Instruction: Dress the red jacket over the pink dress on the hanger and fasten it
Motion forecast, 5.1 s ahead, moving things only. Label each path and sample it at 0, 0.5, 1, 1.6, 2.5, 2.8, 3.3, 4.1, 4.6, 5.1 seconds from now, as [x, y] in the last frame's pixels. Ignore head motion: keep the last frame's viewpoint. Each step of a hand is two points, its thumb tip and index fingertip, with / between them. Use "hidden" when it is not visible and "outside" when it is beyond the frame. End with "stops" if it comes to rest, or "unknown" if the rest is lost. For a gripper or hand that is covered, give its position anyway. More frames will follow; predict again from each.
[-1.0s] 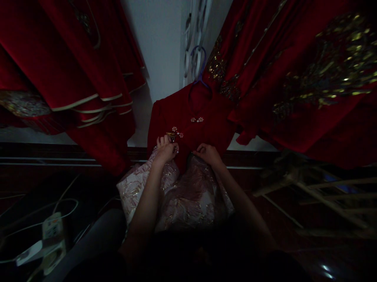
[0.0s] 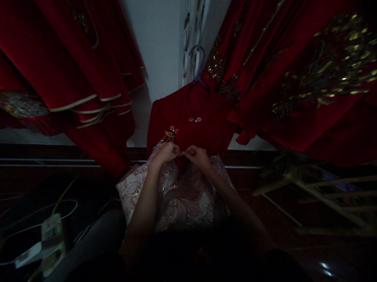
red jacket: [190, 125] [190, 125] [190, 124] [190, 124] [190, 123] [191, 123] [190, 124] [193, 126] [196, 127] [197, 129]
left hand: [180, 154]/[180, 155] [177, 155]/[178, 157] [180, 157]/[180, 155] [178, 155]/[180, 155] [185, 152]/[183, 151] [189, 147]/[184, 144] [177, 134]/[177, 133] [189, 129]/[190, 123] [194, 124]/[196, 121] [200, 126]/[199, 124]
right hand: [184, 152]/[186, 153] [183, 154]/[185, 155] [191, 146]/[191, 147] [198, 141]/[198, 141] [187, 152]/[189, 150] [191, 153]/[194, 150] [192, 157]/[193, 154] [200, 161]/[200, 158] [205, 160]/[204, 158] [205, 161]/[204, 159]

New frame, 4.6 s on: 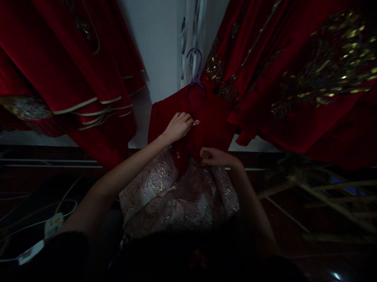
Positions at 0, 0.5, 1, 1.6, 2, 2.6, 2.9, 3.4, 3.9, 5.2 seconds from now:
red jacket: [193, 128] [194, 131] [193, 132] [194, 131] [193, 131] [192, 111] [196, 106] [195, 104] [194, 105] [170, 151]
pink brocade dress: [181, 196] [181, 196] [181, 196] [181, 196] [181, 196] [181, 196] [181, 196] [181, 196] [187, 182] [187, 183]
left hand: [192, 126]/[194, 123] [197, 128]/[197, 126] [198, 126]/[194, 126] [193, 122]/[190, 121] [192, 124]/[193, 123] [173, 123]/[169, 124] [168, 109]/[165, 108] [167, 110]/[165, 105] [169, 113]/[164, 104] [159, 105]/[158, 107]
right hand: [203, 162]/[202, 160] [203, 163]/[202, 161] [201, 162]/[199, 160] [202, 158]/[200, 156] [202, 145]/[201, 145] [195, 117]/[209, 112] [220, 112]/[224, 107] [219, 112]/[222, 109] [218, 105]/[221, 111] [244, 103]/[241, 104]

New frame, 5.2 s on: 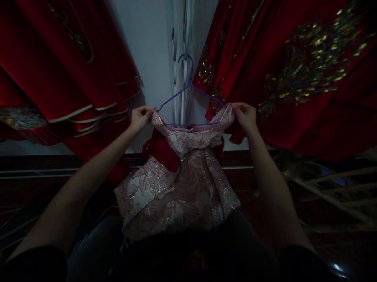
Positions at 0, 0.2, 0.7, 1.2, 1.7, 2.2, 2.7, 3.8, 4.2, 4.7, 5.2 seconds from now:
left hand: [154, 109]/[153, 111] [144, 115]/[142, 118] [192, 135]/[193, 133] [193, 140]/[192, 137] [184, 141]/[184, 138] [188, 141]/[187, 140] [197, 136]/[196, 137] [153, 107]/[151, 112] [147, 112]/[147, 118] [145, 115]/[146, 119] [156, 106]/[154, 110]
right hand: [234, 104]/[231, 105] [236, 114]/[233, 115] [219, 132]/[217, 133] [234, 130]/[232, 129] [234, 125]/[233, 126] [227, 121]/[225, 122] [216, 107]/[213, 108] [219, 101]/[223, 107] [215, 95]/[213, 98] stops

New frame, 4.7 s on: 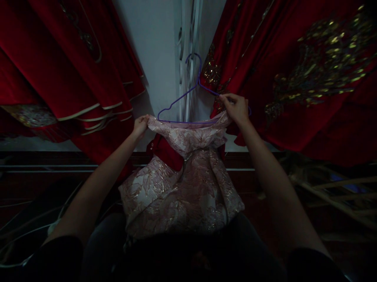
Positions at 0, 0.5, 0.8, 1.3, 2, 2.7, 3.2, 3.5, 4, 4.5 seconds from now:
red jacket: [166, 153] [166, 153] [166, 153] [166, 153] [167, 153] [164, 149] [165, 131] [171, 123] [169, 119] [165, 120]
left hand: [149, 114]/[150, 119] [161, 106]/[159, 109] [166, 109]/[165, 112] [169, 109]/[167, 110] [165, 143]/[166, 137] [153, 135]/[149, 136] [170, 96]/[167, 97] [187, 91]/[183, 92] [175, 99]/[178, 101] unknown
right hand: [222, 95]/[220, 98] [222, 96]/[218, 99] [220, 97]/[216, 101] [213, 98]/[214, 101] [216, 101]/[215, 108] [221, 100]/[216, 109] [222, 99]/[216, 108] [219, 97]/[217, 108] [198, 120]/[195, 118] [194, 124]/[196, 119]

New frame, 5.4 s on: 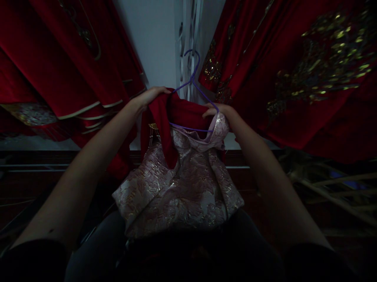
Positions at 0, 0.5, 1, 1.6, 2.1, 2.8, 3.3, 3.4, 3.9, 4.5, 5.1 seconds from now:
red jacket: [180, 116] [184, 111] [185, 113] [186, 114] [191, 111] [193, 119] [192, 125] stops
right hand: [203, 118]/[203, 114] [241, 98]/[237, 92] [255, 103]/[252, 96] [251, 112]/[249, 103] [197, 125]/[193, 116] [192, 124]/[192, 119] [191, 123]/[189, 119] [192, 123]/[190, 119] [193, 123]/[189, 120] [192, 123]/[190, 120] [194, 125]/[194, 117]

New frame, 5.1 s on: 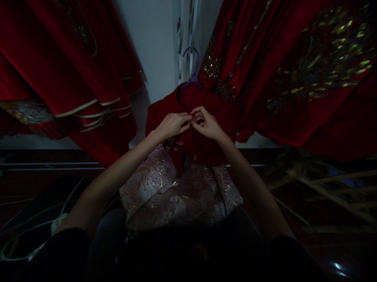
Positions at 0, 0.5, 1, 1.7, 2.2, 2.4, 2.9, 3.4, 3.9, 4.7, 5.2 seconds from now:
left hand: [190, 125]/[190, 125] [191, 127]/[193, 122] [187, 126]/[190, 123] [192, 123]/[196, 123] [174, 128]/[171, 126] [173, 129]/[170, 128] [169, 133]/[169, 128] [173, 132]/[173, 131] stops
right hand: [192, 123]/[192, 115] [191, 121]/[195, 112] [190, 144]/[188, 122] [204, 143]/[199, 136] [190, 147]/[186, 146] [188, 147]/[184, 144] [178, 135]/[177, 132] [176, 134]/[175, 132] stops

